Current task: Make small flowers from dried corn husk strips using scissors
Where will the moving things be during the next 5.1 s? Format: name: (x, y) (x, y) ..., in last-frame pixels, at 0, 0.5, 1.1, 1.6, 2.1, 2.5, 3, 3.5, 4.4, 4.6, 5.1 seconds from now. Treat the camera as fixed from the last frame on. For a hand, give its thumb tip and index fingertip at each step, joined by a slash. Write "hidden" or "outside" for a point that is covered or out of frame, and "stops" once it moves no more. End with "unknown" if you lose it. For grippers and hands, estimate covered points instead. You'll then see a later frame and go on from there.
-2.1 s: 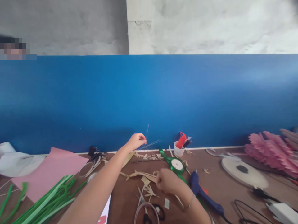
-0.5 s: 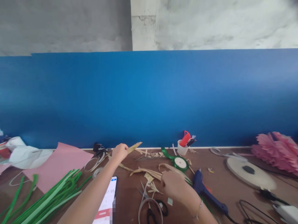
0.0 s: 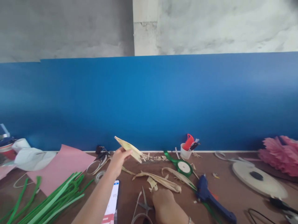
pale dried corn husk: (130, 149) (129, 158) (117, 159) (123, 156) (132, 165) (141, 170) (127, 162) (121, 162) (128, 165) stops
black-handled scissors: (146, 207) (146, 191) (136, 174) (156, 161) (153, 160) (156, 162) (149, 171) (143, 185) (141, 181) stops
thin translucent tape ring: (142, 220) (142, 220) (138, 196) (143, 204) stops
left hand: (133, 149)/(132, 147) (131, 157)/(130, 153) (117, 154)/(117, 148) (124, 157)/(126, 151) (137, 160)/(137, 161) (145, 169)/(144, 164) (132, 155)/(130, 157) (125, 153)/(123, 154) (133, 157)/(131, 160) (133, 157)/(131, 159) (132, 155)/(129, 159)
right hand: (155, 207)/(153, 203) (158, 189)/(148, 187) (154, 182)/(143, 170) (171, 171)/(164, 157) (154, 167)/(155, 155) (151, 168)/(155, 164) (148, 179)/(151, 175) (142, 195)/(145, 189) (138, 188)/(143, 183) (137, 189)/(143, 183) (137, 186)/(142, 185)

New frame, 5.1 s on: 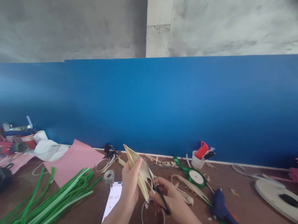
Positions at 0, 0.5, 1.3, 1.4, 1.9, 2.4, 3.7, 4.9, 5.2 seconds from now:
black-handled scissors: (156, 187) (156, 186) (157, 186) (157, 186) (159, 189) (159, 191) (158, 196) (158, 193) (157, 193)
right hand: (148, 192)/(152, 191) (147, 192)/(152, 191) (148, 195)/(155, 191) (149, 196)/(155, 192) (154, 199)/(157, 194) (156, 205)/(158, 197) (156, 207)/(156, 199) (157, 205)/(155, 197) (155, 205)/(154, 197)

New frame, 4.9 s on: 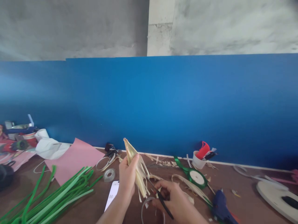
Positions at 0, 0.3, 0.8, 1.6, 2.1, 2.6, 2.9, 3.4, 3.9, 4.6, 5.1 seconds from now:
pale dried corn husk: (137, 166) (137, 166) (138, 167) (140, 170) (140, 170) (141, 169) (139, 165) (141, 170) (142, 172) (142, 173) (154, 181)
black-handled scissors: (158, 194) (157, 193) (157, 194) (156, 196) (157, 196) (158, 196) (166, 189) (165, 189) (166, 189) (168, 190) (168, 175)
left hand: (139, 154)/(137, 158) (139, 155)/(137, 157) (139, 155)/(137, 158) (140, 159)/(138, 161) (141, 159)/(139, 164) (142, 158)/(140, 162) (142, 155)/(141, 158) (146, 159)/(144, 163) (149, 161)/(147, 166) (148, 164)/(146, 167) (159, 170)/(160, 171)
right hand: (157, 205)/(155, 197) (155, 205)/(154, 197) (152, 202)/(152, 197) (150, 200)/(151, 194) (148, 198)/(151, 195) (152, 199)/(154, 193) (163, 203)/(164, 199) (164, 199)/(166, 196) (164, 199)/(165, 196) (165, 202)/(166, 197) (158, 183)/(164, 173)

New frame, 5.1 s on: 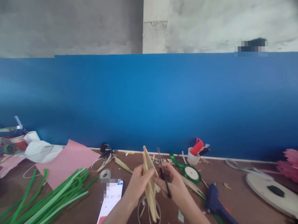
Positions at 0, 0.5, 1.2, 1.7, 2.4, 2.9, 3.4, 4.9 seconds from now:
pale dried corn husk: (149, 179) (150, 176) (130, 161) (132, 162) (132, 163) (135, 165) stops
black-handled scissors: (163, 172) (166, 168) (160, 192) (158, 194) (156, 191) (152, 185) stops
left hand: (154, 168)/(156, 169) (154, 169)/(154, 168) (132, 154)/(132, 156) (134, 156)/(134, 160) (136, 156)/(135, 158) (137, 157)/(136, 159) (137, 157)/(136, 158) (139, 155)/(138, 156)
right hand: (154, 181)/(160, 170) (158, 175)/(162, 168) (161, 206)/(158, 203) (156, 204)/(157, 201) (152, 200)/(153, 197) (144, 191)/(149, 189) (143, 191)/(150, 190) (143, 191)/(152, 189)

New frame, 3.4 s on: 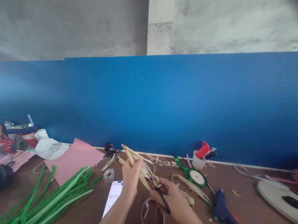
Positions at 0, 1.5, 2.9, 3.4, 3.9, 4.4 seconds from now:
black-handled scissors: (156, 187) (158, 187) (165, 196) (164, 197) (165, 195) (165, 191)
left hand: (141, 158)/(140, 159) (143, 156)/(142, 157) (145, 161)/(142, 167) (146, 161)/(144, 167) (145, 160)/(144, 162) (144, 156)/(144, 158)
right hand: (147, 193)/(154, 192) (147, 192)/(157, 191) (164, 208)/(163, 202) (162, 209)/(161, 203) (161, 205)/(162, 200) (159, 203)/(162, 197)

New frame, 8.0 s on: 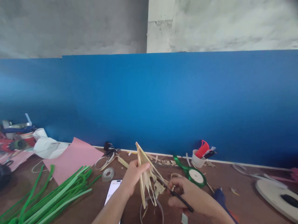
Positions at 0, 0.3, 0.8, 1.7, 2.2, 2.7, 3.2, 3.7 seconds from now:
pale dried corn husk: (144, 170) (145, 170) (150, 175) (138, 161) (133, 158) (140, 164) stops
black-handled scissors: (171, 191) (176, 175) (165, 175) (166, 185) (162, 192) (158, 188) stops
left hand: (151, 164)/(149, 167) (150, 162)/(150, 166) (152, 165)/(152, 170) (141, 156)/(140, 157) (135, 153)/(134, 155) (141, 157)/(141, 159) (141, 157)/(140, 158) (141, 157)/(139, 157)
right hand: (172, 204)/(171, 198) (169, 187)/(171, 179) (162, 183)/(162, 174) (160, 194)/(160, 187) (162, 204)/(161, 198) (154, 198)/(155, 192) (149, 195)/(155, 190) (150, 194)/(155, 191)

